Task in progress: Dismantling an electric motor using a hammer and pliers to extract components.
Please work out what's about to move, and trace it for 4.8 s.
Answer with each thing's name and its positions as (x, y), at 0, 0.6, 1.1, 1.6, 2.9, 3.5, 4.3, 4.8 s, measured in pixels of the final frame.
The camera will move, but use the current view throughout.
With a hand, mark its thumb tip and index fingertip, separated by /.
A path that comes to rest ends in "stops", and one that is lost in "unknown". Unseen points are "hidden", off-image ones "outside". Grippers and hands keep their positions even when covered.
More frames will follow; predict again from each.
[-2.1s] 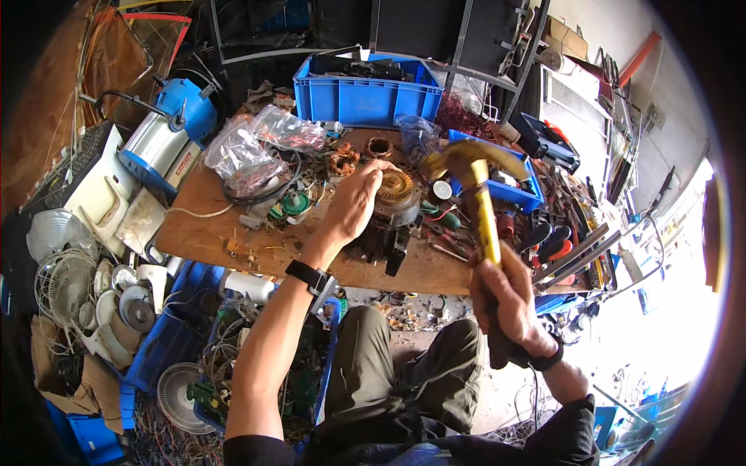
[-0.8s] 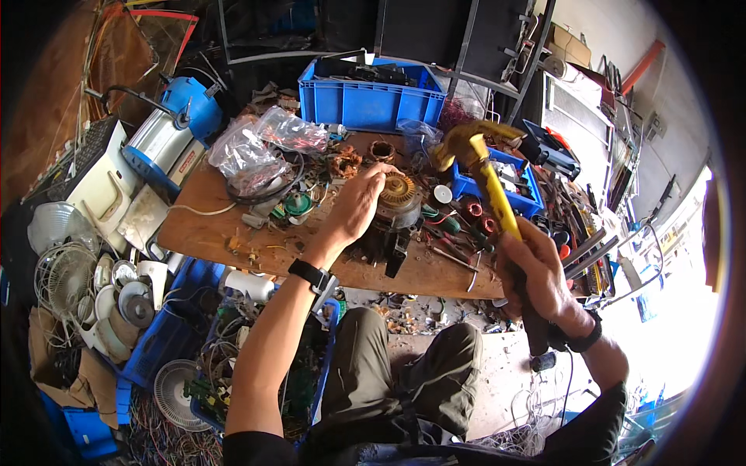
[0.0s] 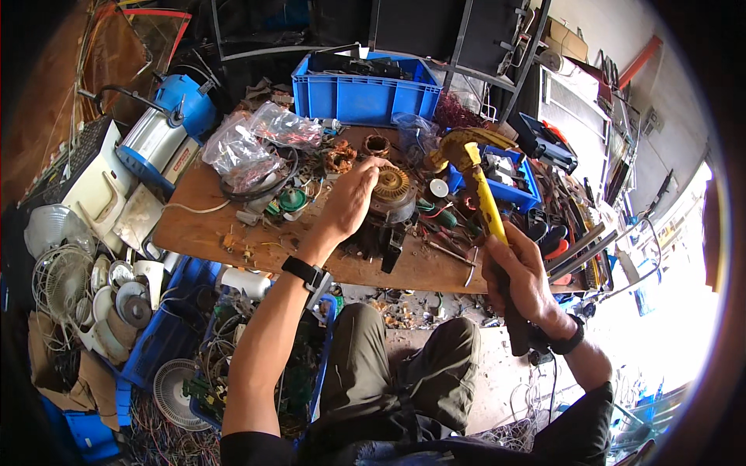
yellow claw hammer: (487, 207) (473, 223) (480, 223) (453, 244) (421, 249) (423, 250) (428, 246) (427, 245)
left hand: (377, 167)/(387, 167) (379, 168)/(390, 165) (377, 167)/(389, 167) (402, 199)/(401, 170) (385, 197)/(373, 161) (365, 181)/(367, 164) (370, 172)/(374, 167) (375, 172)/(380, 167)
right hand: (490, 240)/(487, 253) (483, 249)/(483, 262) (485, 254)/(483, 268) (450, 262)/(449, 270) (426, 275)/(432, 265) (426, 276)/(432, 263) (433, 266)/(436, 267) (432, 267)/(433, 272)

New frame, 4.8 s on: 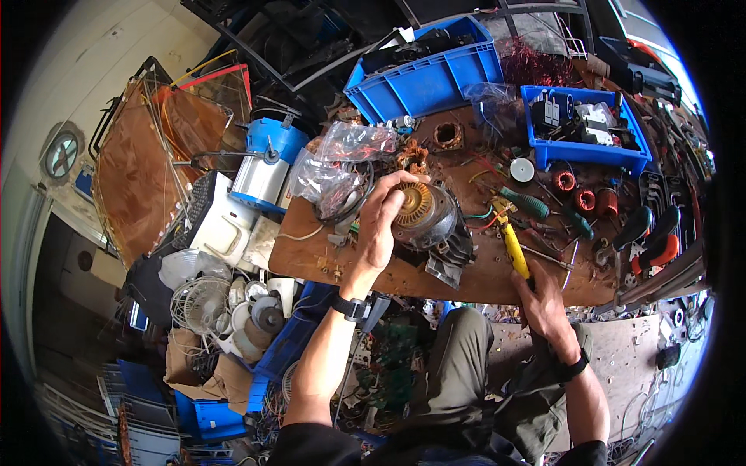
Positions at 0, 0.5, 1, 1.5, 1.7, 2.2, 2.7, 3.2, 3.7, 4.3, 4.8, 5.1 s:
left hand: (399, 190)/(414, 178) (394, 193)/(414, 178) (402, 203)/(411, 177) (403, 195)/(414, 174) (402, 205)/(410, 172) (417, 218)/(414, 174) (421, 222)/(409, 179) (428, 211)/(415, 178) (443, 217)/(384, 172) (424, 238)/(397, 172) (440, 242)/(389, 189) (422, 243)/(380, 188)
right hand: (516, 275)/(524, 278) (518, 274)/(525, 271) (516, 276)/(525, 267) stops

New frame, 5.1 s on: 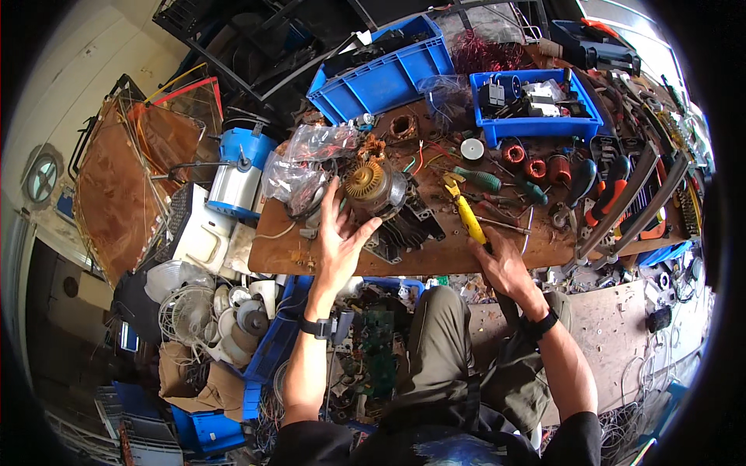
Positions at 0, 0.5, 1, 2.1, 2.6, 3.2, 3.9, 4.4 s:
black finned electric motor with brass-coloured impeller: (392, 211) (391, 208) (393, 212) (392, 195) stops
left hand: (378, 221)/(337, 176) (380, 220)/(343, 184) (379, 245)/(347, 189) (385, 197)/(338, 170) (374, 176)/(352, 158) (374, 183)/(348, 159) stops

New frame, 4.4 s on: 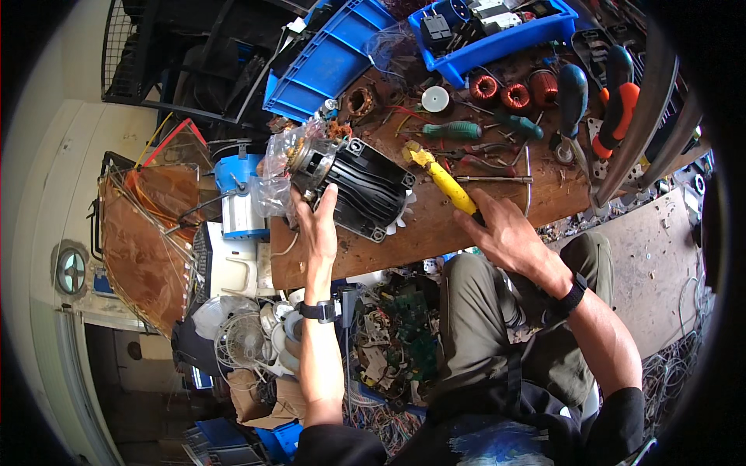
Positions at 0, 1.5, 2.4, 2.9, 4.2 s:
black finned electric motor with brass-coloured impeller: (353, 184) (352, 202) (338, 206) (350, 203) (357, 193)
left hand: (329, 185)/(306, 167) (338, 212)/(297, 193) (320, 224)/(295, 198) (330, 242)/(291, 199) (350, 206)/(304, 195)
right hand: (462, 221)/(471, 197) (450, 217)/(461, 201) stops

